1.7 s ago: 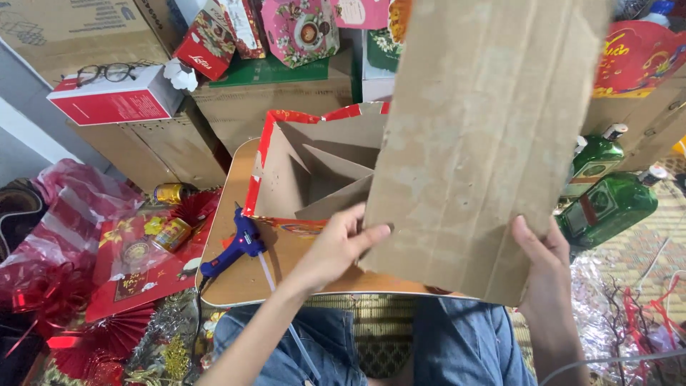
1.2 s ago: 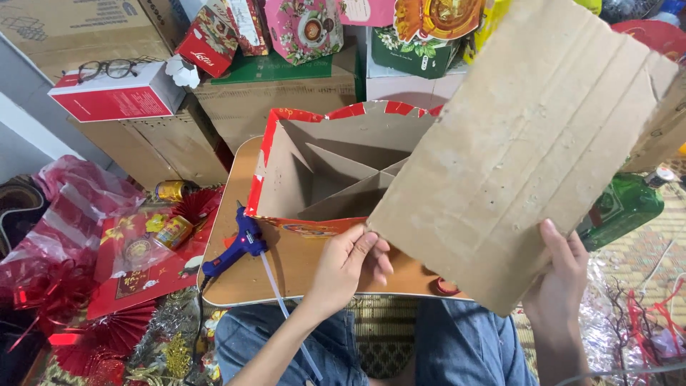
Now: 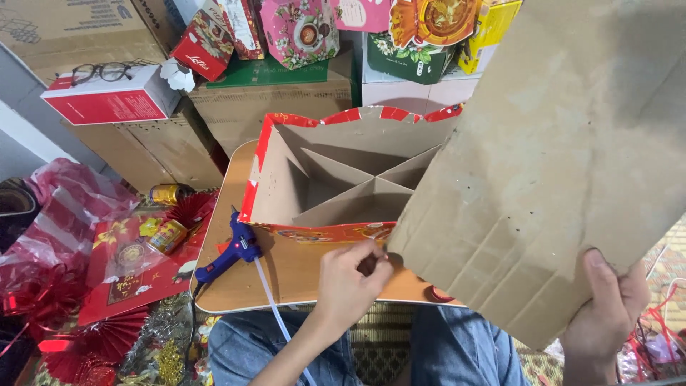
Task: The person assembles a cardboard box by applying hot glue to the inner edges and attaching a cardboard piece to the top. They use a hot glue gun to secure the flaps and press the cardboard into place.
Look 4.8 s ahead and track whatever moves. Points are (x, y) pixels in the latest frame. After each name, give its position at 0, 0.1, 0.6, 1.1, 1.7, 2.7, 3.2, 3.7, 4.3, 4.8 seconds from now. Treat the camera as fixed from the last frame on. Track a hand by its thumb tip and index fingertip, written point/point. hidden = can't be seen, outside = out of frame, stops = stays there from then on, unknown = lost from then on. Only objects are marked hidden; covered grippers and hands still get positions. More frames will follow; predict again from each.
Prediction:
flat brown cardboard sheet: (573, 150) (578, 154) (584, 158) (585, 169) (601, 187) (610, 180) (579, 181) (578, 186) (593, 186) (595, 187)
blue hot glue gun: (239, 247) (239, 247) (239, 247) (239, 247) (239, 247) (244, 246) (232, 235) (189, 181) (334, 124) (375, 137)
left hand: (384, 263)/(382, 265) (375, 260)/(376, 256) (406, 264)/(406, 258) (400, 257)/(400, 263) (367, 288)/(367, 290) (229, 266)/(208, 232) (233, 259)/(212, 239) (180, 214)/(213, 197) (326, 135)/(326, 167) (362, 156)/(347, 178)
right hand: (600, 263)/(596, 238) (619, 266)/(621, 236) (623, 269)/(627, 241) (614, 292)/(625, 258) (662, 275)/(639, 262) (555, 213)/(538, 207) (543, 221)/(534, 219) (536, 217)/(524, 223) (543, 221)/(526, 225) (550, 215)/(528, 217)

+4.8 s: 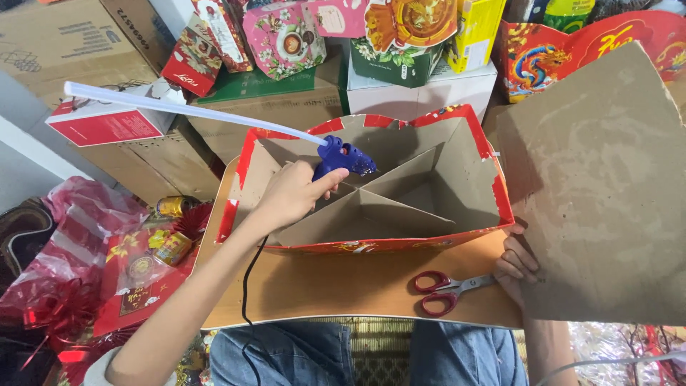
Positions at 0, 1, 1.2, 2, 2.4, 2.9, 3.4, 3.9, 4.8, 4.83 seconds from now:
blue hot glue gun: (340, 160) (333, 170) (329, 173) (314, 184) (311, 187) (308, 188) (303, 191) (304, 179) (310, 175) (310, 174)
left hand: (341, 174)/(328, 197) (330, 184)/(313, 206) (330, 187)/(311, 208) (319, 198)/(295, 220) (314, 200)/(286, 225) (311, 202)/(281, 227) (305, 204)/(269, 229) (310, 193)/(287, 212) (316, 189)/(289, 203) (316, 188)/(288, 204)

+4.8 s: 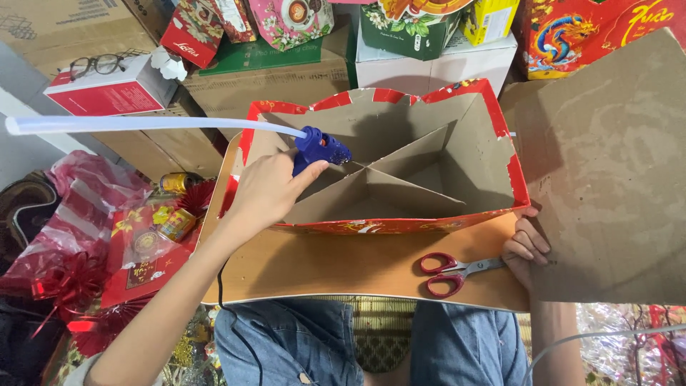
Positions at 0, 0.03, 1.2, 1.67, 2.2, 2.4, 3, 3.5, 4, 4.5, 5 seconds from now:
blue hot glue gun: (316, 149) (316, 148) (315, 148) (339, 157) (341, 158) (340, 159) (334, 154) (407, 166) (425, 174) stops
left hand: (322, 164)/(294, 179) (321, 164)/(293, 180) (319, 163)/(291, 182) (341, 174)/(314, 192) (344, 174)/(312, 195) (343, 175)/(312, 195) (336, 171)/(311, 185) (404, 184)/(387, 201) (424, 189)/(395, 209) (428, 189)/(394, 206) (422, 186)/(392, 203)

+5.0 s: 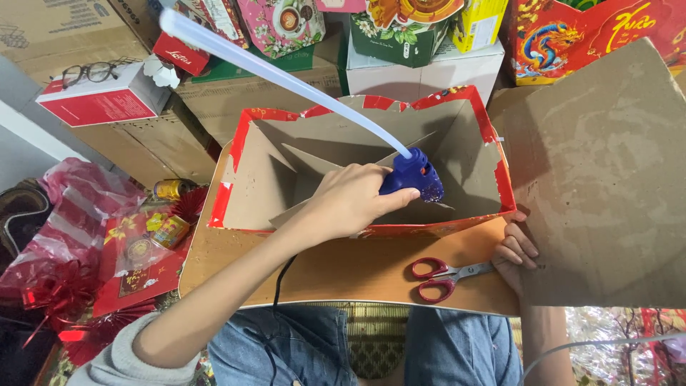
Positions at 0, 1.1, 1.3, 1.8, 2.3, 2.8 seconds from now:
blue hot glue gun: (413, 177) (409, 106) (409, 104) (413, 107) (413, 107) (406, 108)
left hand: (413, 191)/(384, 208) (414, 121)/(394, 149) (419, 120)/(393, 147) (419, 119)/(392, 141) (418, 120)/(391, 139) (414, 123)/(383, 145)
right hand: (549, 210)/(527, 215) (545, 208)/(531, 214) (544, 210)/(531, 215) (540, 207)/(531, 211) (536, 208)/(531, 209) (532, 213)/(527, 212)

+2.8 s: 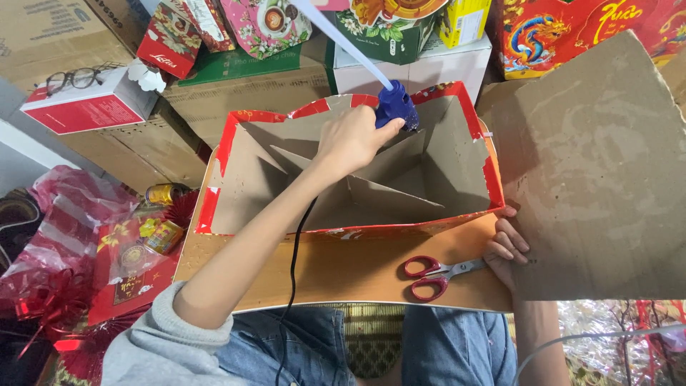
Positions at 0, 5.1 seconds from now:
flat brown cardboard sheet: (588, 175) (572, 175)
blue hot glue gun: (394, 107) (218, 205)
left hand: (403, 122)/(373, 145) (223, 223)/(179, 243)

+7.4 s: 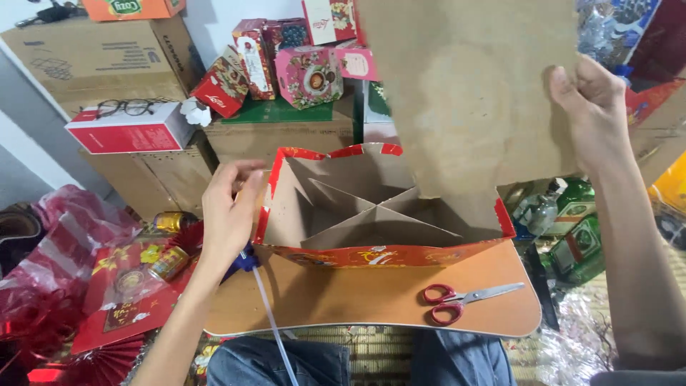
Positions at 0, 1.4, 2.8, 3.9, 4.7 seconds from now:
flat brown cardboard sheet: (477, 75) (390, 131) (381, 207) (387, 208) (381, 207)
left hand: (257, 179)/(262, 167) (273, 149)/(256, 184) (309, 247)/(302, 209) (318, 249)/(345, 187) (299, 251)/(335, 181)
right hand: (553, 75)/(567, 92) (434, 67)/(432, 59) (395, 171)/(396, 161) (426, 237)/(418, 185) (465, 255)/(428, 184)

